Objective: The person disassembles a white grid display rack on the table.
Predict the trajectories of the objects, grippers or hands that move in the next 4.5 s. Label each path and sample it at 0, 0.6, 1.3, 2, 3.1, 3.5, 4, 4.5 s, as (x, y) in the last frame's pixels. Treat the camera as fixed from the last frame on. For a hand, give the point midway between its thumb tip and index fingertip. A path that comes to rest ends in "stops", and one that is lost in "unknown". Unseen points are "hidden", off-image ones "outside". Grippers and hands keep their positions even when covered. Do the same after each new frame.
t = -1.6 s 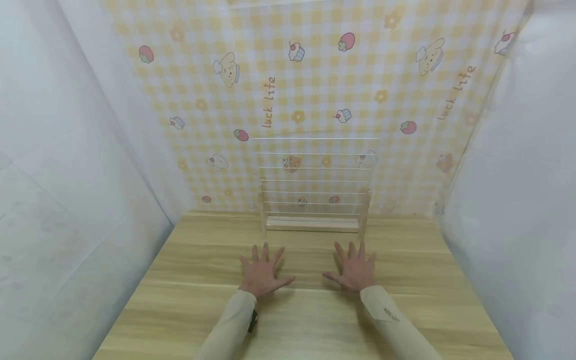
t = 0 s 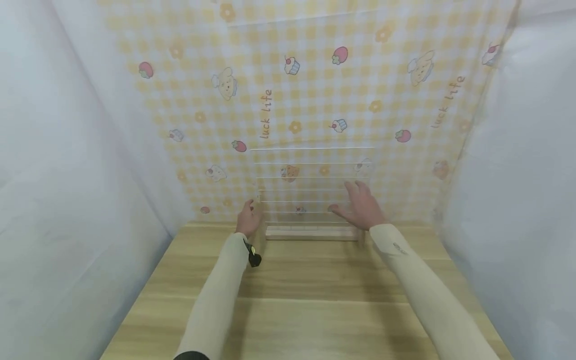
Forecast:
white wire grid panel: (312, 190) (312, 190) (309, 195) (303, 202) (300, 206) stops
wooden rack base: (311, 233) (311, 233) (308, 238) (305, 246) (300, 250) stops
left hand: (252, 205) (257, 200) (251, 212) (246, 228) (246, 236) (247, 240) stops
right hand: (335, 195) (342, 186) (357, 190) (358, 203) (318, 191) (309, 192) stops

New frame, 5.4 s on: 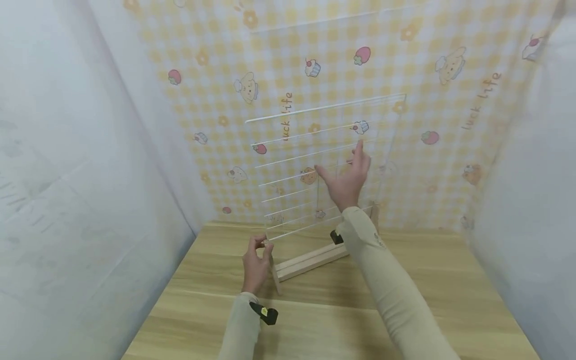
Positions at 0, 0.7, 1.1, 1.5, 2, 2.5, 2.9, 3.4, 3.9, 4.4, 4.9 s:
white wire grid panel: (324, 171) (344, 180) (361, 215) (374, 246) (386, 266) (392, 277) (394, 285) (393, 291) stops
wooden rack base: (320, 257) (324, 256) (324, 257) (324, 257) (324, 258) (320, 259) (315, 260) (310, 263) stops
left hand: (266, 242) (266, 242) (265, 242) (265, 240) (266, 238) (263, 246) (261, 254) (259, 270) (263, 278) (265, 281) (269, 284)
right hand: (336, 151) (360, 156) (373, 189) (379, 216) (385, 240) (387, 250) (385, 258) (380, 266) (378, 271) (375, 276) (372, 275)

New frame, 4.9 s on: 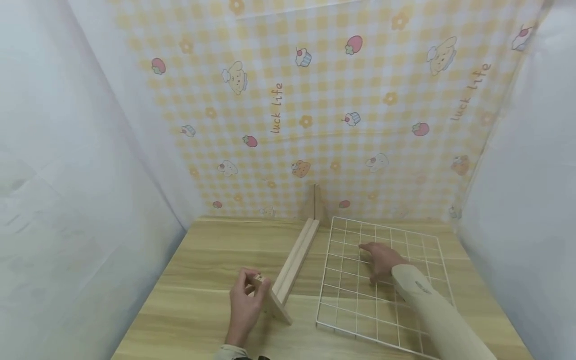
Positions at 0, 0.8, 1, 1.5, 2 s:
white wire grid panel: (385, 282) (387, 280) (386, 279) (383, 274) (380, 270)
left hand: (262, 280) (273, 287) (276, 285) (281, 285) (282, 285)

